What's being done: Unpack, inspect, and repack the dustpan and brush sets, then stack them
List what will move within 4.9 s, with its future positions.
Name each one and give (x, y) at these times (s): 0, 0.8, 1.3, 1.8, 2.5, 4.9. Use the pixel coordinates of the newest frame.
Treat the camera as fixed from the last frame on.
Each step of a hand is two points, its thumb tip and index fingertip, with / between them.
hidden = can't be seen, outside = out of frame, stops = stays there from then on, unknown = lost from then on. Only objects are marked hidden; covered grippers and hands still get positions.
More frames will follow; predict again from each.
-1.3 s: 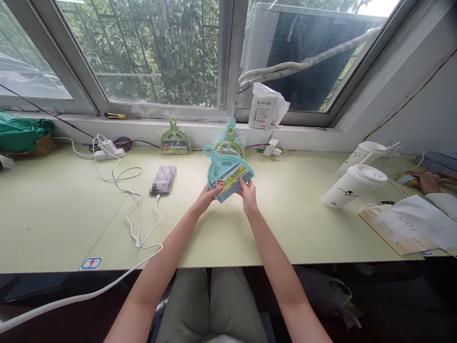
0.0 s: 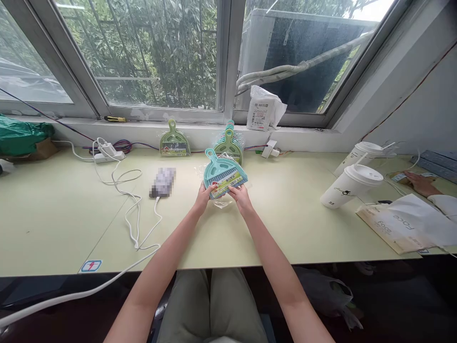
teal dustpan and brush set in plastic wrap: (224, 175) (213, 178) (219, 183) (229, 173) (224, 153) (227, 151)
left hand: (217, 185)/(213, 178) (202, 184)/(203, 182) (214, 192)/(212, 186) (215, 185)/(215, 181) (214, 162)/(209, 151) unknown
right hand: (229, 186)/(233, 181) (233, 187)/(230, 179) (233, 187)/(236, 178) (240, 184)/(242, 178) (235, 160)/(240, 151) (207, 192)/(200, 193)

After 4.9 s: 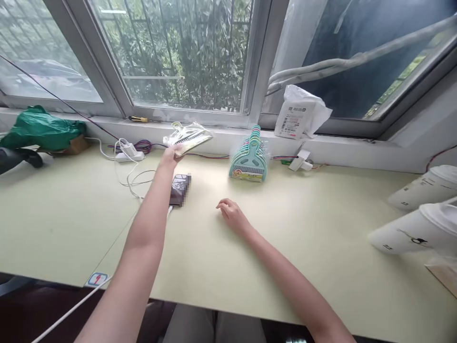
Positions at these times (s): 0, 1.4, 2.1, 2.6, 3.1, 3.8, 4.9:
green dustpan: hidden (243, 200) (240, 199) (235, 194) (240, 201) (244, 215) (225, 209)
green hand brush with gray bristles: hidden (243, 202) (242, 200) (237, 199) (239, 205) (248, 215) (272, 220)
colorful paper label card: hidden (247, 213) (248, 209) (264, 203) (302, 209) stops
clear plastic bag: hidden (238, 195) (171, 173) (181, 179) stops
right hand: (224, 208)/(216, 209) (252, 210)/(253, 212) (253, 207)/(254, 206) (271, 201)/(267, 206) (261, 202)/(253, 204) (261, 207)/(257, 210) (280, 208)/(276, 207)

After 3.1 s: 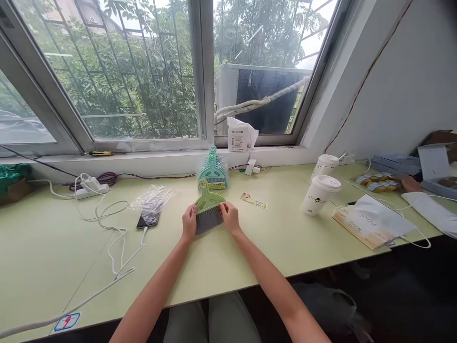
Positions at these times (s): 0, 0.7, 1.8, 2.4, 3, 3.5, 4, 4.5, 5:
green dustpan: (209, 207) (213, 216) (199, 219) (199, 219) (199, 219) (227, 218) (225, 216) (222, 214) (222, 212)
green hand brush with gray bristles: (208, 210) (215, 214) (238, 217) (238, 217) (238, 215) (228, 221) (227, 217) (225, 215) (224, 212)
right hand: (223, 202)/(219, 206) (222, 204)/(221, 208) (241, 205)/(238, 206) (234, 209)/(238, 207) (234, 207)/(236, 206) (221, 213)/(222, 211) (218, 210)/(218, 209) stops

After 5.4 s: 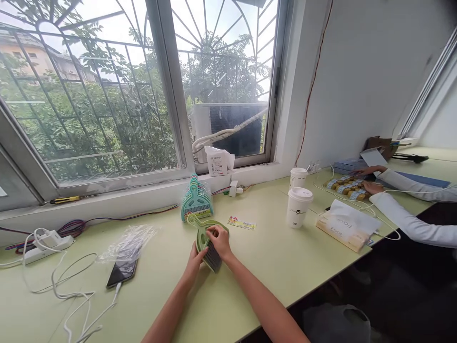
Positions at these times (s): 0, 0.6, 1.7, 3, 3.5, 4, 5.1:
green dustpan: (211, 242) (183, 237) (196, 238) (199, 235) (199, 250) (196, 245) (199, 236)
green hand brush with gray bristles: (211, 246) (185, 238) (195, 239) (199, 237) (197, 252) (195, 246) (198, 237)
colorful paper label card: (241, 223) (220, 239) (201, 243) (203, 240) (206, 249) (200, 248) (203, 245)
clear plastic bag: (129, 246) (129, 246) (129, 246) (159, 248) (145, 251) (166, 242) (185, 236)
left hand: (208, 247)/(204, 237) (179, 243)/(176, 239) (195, 249)/(190, 239) (170, 251)/(169, 250) (155, 249)/(156, 250) (172, 247)/(173, 246) (193, 250)/(199, 246)
right hand: (212, 229)/(210, 229) (217, 240)/(218, 231) (202, 241)/(204, 236) (206, 241)/(208, 235) (209, 250)/(207, 244) (201, 248)/(203, 242) (201, 244)/(206, 240)

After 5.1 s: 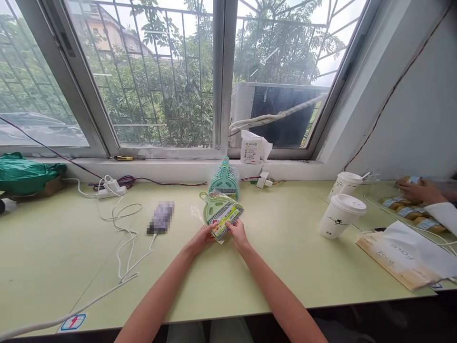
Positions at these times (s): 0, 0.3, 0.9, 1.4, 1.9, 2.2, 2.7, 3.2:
green dustpan: (222, 213) (224, 209) (217, 209) (218, 214) (221, 217) (228, 204) (227, 202) (222, 189)
green hand brush with gray bristles: (223, 214) (224, 210) (217, 210) (217, 215) (221, 218) (228, 206) (227, 204) (222, 191)
colorful paper label card: (226, 222) (228, 216) (220, 217) (219, 222) (221, 228) (226, 214) (225, 210) (222, 197)
clear plastic bag: (214, 210) (222, 207) (215, 210) (217, 214) (221, 217) (228, 204) (227, 201) (222, 187)
left hand: (217, 224)/(222, 222) (224, 227)/(230, 223) (209, 221)/(208, 214) (209, 226)/(210, 221) (214, 227)/(211, 215) (216, 226)/(206, 203) (211, 209)/(206, 205) (207, 198)/(206, 192)
right hand: (225, 221)/(229, 219) (228, 217)/(232, 214) (233, 222)/(231, 215) (232, 218)/(232, 219) (231, 222)/(235, 213) (237, 218)/(242, 213) (238, 211)/(243, 211) (233, 195)/(239, 186)

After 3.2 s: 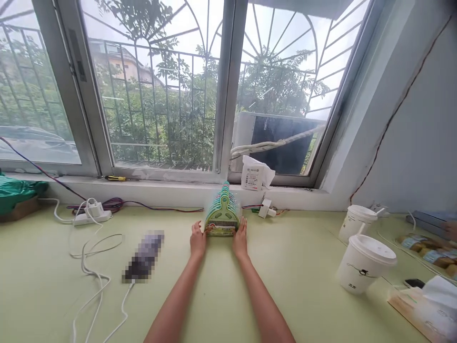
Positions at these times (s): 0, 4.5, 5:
right hand: (235, 228)/(241, 217) (216, 289)/(206, 296) (214, 287)/(206, 293)

